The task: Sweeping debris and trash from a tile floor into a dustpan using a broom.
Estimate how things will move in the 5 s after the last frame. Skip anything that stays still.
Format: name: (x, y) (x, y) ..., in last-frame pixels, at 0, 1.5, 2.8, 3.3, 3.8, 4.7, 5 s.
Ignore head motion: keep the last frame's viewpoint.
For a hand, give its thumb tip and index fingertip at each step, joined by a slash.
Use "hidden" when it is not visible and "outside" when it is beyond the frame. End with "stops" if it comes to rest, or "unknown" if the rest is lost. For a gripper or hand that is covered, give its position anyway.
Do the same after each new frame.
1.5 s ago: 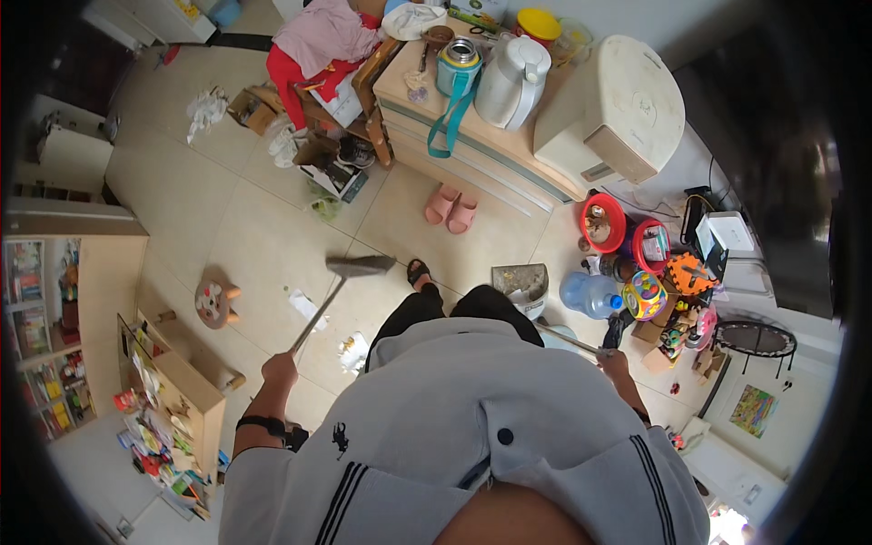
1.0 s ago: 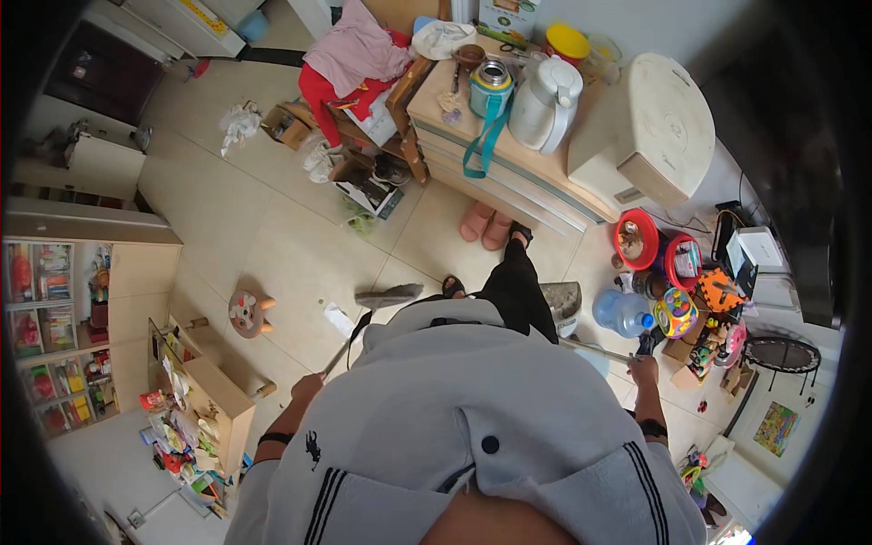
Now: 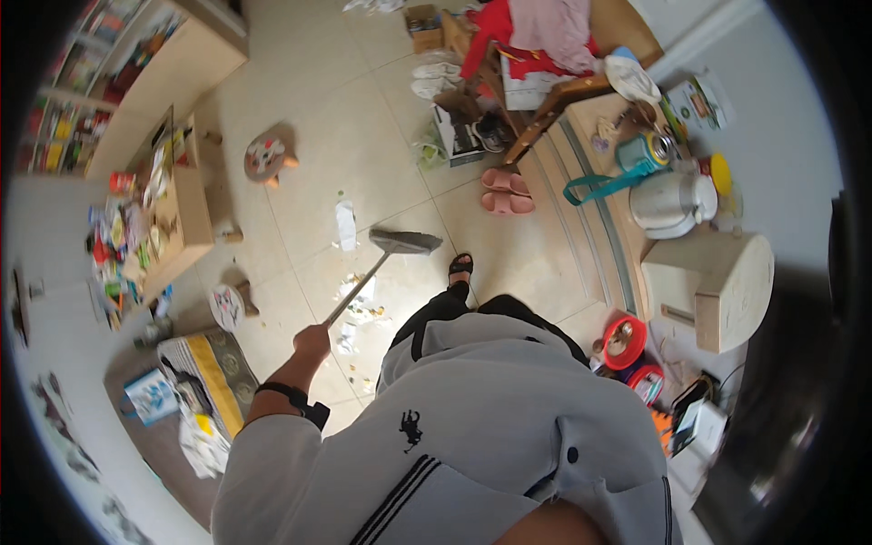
gray long-handled broom: (368, 277) (339, 447) (351, 414) (355, 427) (412, 480) (414, 492) (448, 498)
gray long-handled dustpan: hidden (396, 324) (360, 303) (362, 290) (353, 300) (357, 316) (352, 330)
left hand: (321, 334)/(329, 321) (390, 502)/(384, 498) (389, 416)/(386, 415) (406, 446)/(395, 442) (445, 477)/(442, 476) (455, 492)/(452, 492) (463, 490)/(464, 490)
right hand: (606, 408)/(605, 411) (490, 320)/(490, 314) (405, 225)/(410, 225) (395, 218)/(397, 210) (391, 245)/(389, 232) (377, 267)/(378, 257) (370, 290)/(378, 283)

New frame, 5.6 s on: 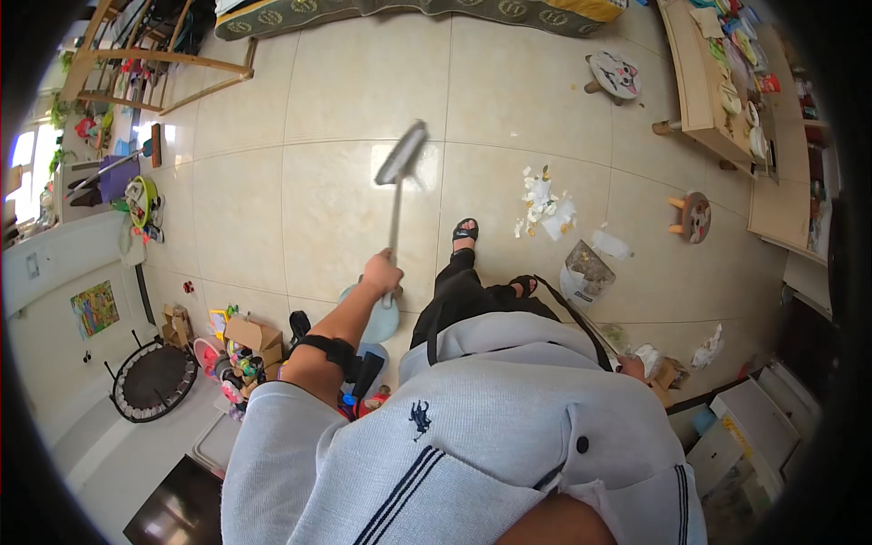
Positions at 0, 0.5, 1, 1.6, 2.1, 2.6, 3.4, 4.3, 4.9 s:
gray long-handled broom: (396, 207) (481, 209) (508, 225) (552, 239) (563, 269) (583, 271) (565, 276) (595, 297) (587, 293)
gray long-handled dustpan: (586, 274) (602, 285) (612, 301) (630, 299) (629, 295) (626, 301) (625, 308) (626, 317) (629, 317)
pile of paper scraps and peels: (546, 206) (546, 206) (546, 206) (553, 215) (552, 240) (556, 252) (555, 259) (561, 273) (561, 273)
left hand: (395, 272)/(389, 254) (445, 272)/(442, 244) (485, 273)/(481, 254) (499, 290)/(500, 260) (511, 313)/(515, 292) (507, 304)/(523, 284) (490, 309)/(503, 284) (540, 320)/(541, 297) (542, 316)/(543, 294)
right hand: (617, 361)/(621, 357) (614, 367)/(618, 366) (628, 396)/(633, 390) (634, 374)/(636, 364) (636, 355)/(634, 349) (630, 376)/(632, 367) (631, 381)/(633, 371) stops

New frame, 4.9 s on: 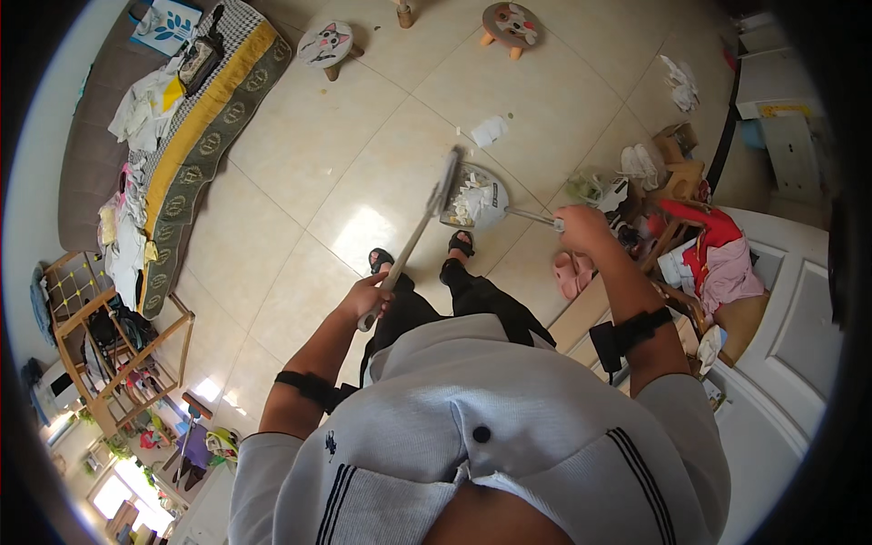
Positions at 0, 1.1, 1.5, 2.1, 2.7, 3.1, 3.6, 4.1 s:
gray long-handled broom: (418, 232) (234, 207) (223, 181) (270, 155) (202, 191) (198, 157) (225, 103) (228, 98)
gray long-handled dustpan: (476, 198) (398, 155) (371, 128) (378, 111) (366, 90) (348, 82) (363, 71) (361, 66)
pile of paper scraps and peels: (470, 203) (401, 161) (375, 132) (381, 119) (372, 96) (352, 85) (361, 72) (359, 66)
left hand: (389, 298)/(389, 275) (240, 248)/(241, 242) (227, 209)/(226, 211) (252, 228)/(253, 217) (215, 216)/(215, 217) (214, 187)/(213, 188) (235, 135)/(234, 137) (217, 142)/(220, 138)
right hand: (568, 230)/(560, 222) (499, 209)/(500, 192) (462, 181)/(471, 170) (458, 146)/(466, 138) (459, 110)/(467, 107) (438, 111)/(445, 106) (433, 122)/(442, 116) (428, 117)/(436, 110)

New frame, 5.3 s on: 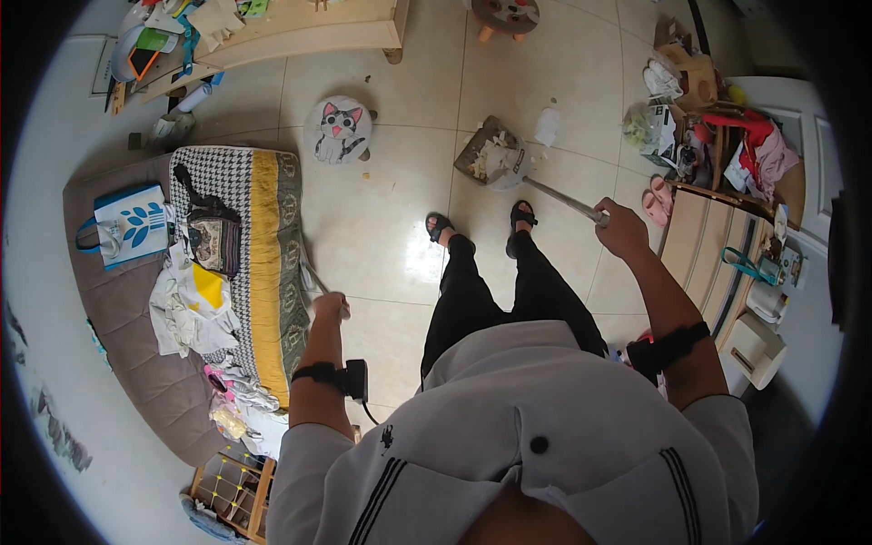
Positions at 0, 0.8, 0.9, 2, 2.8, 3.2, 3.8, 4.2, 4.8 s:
gray long-handled broom: (315, 278) (300, 182) (301, 182) (331, 189) (309, 236) (290, 161) (350, 257) (326, 251) (329, 224)
gray long-handled dustpan: (492, 155) (499, 149) (501, 149) (481, 164) (486, 164) (481, 159) (484, 163) (491, 171) (506, 167)
white cat-print stool: (338, 129) (338, 129) (338, 129) (367, 117) (383, 111) stops
pile of paper scraps and peels: (490, 158) (498, 152) (499, 152) (480, 166) (485, 166) (481, 161) (484, 166) (491, 174) (506, 170)
left hand: (344, 298)/(343, 300) (311, 236)/(310, 233) (311, 241)/(308, 236) (360, 245)/(348, 226) (335, 315)/(320, 297) (301, 223)/(294, 209) (353, 344)/(345, 323) (348, 342)/(334, 320) (344, 297)/(337, 284)
right hand: (603, 228)/(601, 213) (604, 225)/(603, 211) (605, 224)/(604, 210) (603, 210)/(600, 197) (602, 217)/(600, 204) (597, 229)/(596, 214) (599, 211)/(596, 197) (606, 204)/(602, 191) (603, 205)/(603, 193)

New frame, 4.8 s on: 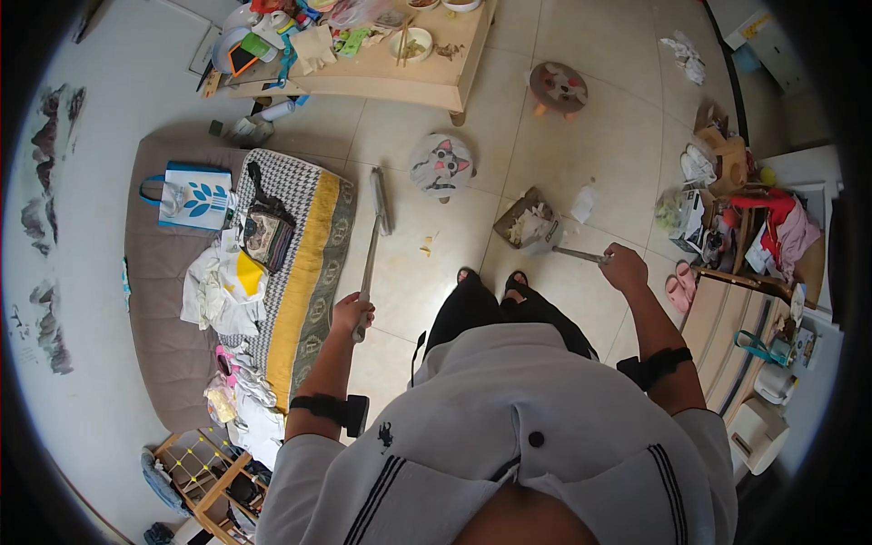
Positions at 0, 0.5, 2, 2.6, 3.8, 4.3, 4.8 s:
gray long-handled broom: (373, 243) (360, 186) (392, 279) (389, 281) (394, 246) (368, 244) (392, 147)
gray long-handled dustpan: (529, 223) (523, 204) (521, 218) (523, 206) (512, 203) stops
pile of paper scraps and peels: (529, 226) (522, 206) (520, 220) (523, 208) (511, 207) (507, 201) (513, 200)
left hand: (370, 306)/(367, 296) (361, 237)/(356, 229) (370, 369)/(367, 349) (359, 363)/(355, 349) (337, 362)/(333, 350) (340, 335)/(336, 323) (395, 186)/(394, 193)
right hand: (608, 266)/(611, 256) (611, 260)/(615, 253) (607, 268)/(611, 258) (614, 263)/(615, 256) (607, 267)/(609, 260) (606, 269)/(610, 262) (602, 283)/(606, 271)

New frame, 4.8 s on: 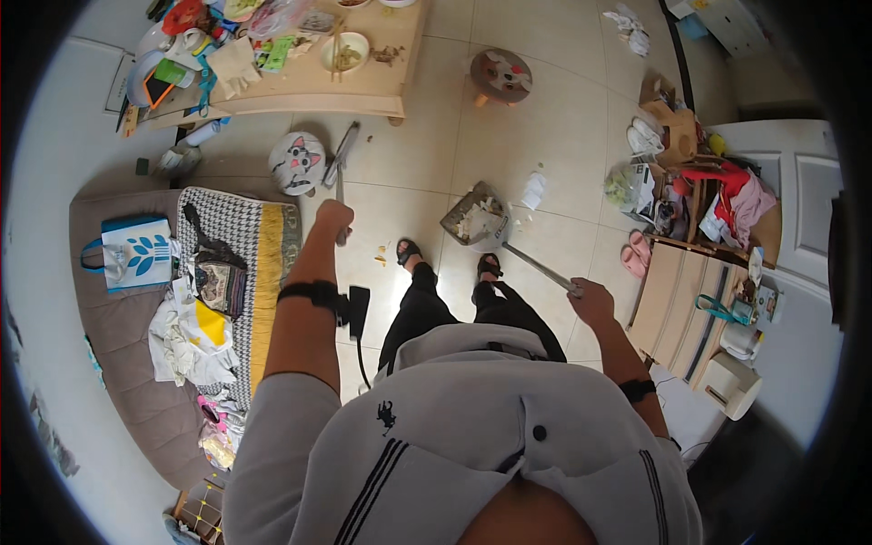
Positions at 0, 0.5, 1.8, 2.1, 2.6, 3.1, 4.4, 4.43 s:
gray long-handled broom: (339, 177) (350, 202) (360, 220) (366, 254) (380, 333) (433, 272) (445, 266) (448, 268)
gray long-handled dustpan: (476, 218) (472, 198) (417, 159) (435, 174) (509, 232) (517, 238) stops
pile of paper scraps and peels: (476, 221) (472, 201) (416, 162) (435, 175) (509, 233) (517, 241) stops
left hand: (349, 219)/(349, 228) (343, 261)/(341, 253) (352, 294)/(346, 272) (370, 361)/(350, 343) (399, 361)/(399, 364) (433, 354)/(421, 335) (419, 341)/(418, 323) (421, 343)/(421, 326)
right hand: (572, 295)/(575, 282) (546, 241)/(548, 237) (472, 170)/(475, 165) (526, 205)/(527, 195) (607, 290)/(609, 277) (602, 299)/(603, 289) (585, 275)/(583, 268) (585, 276)/(584, 268)

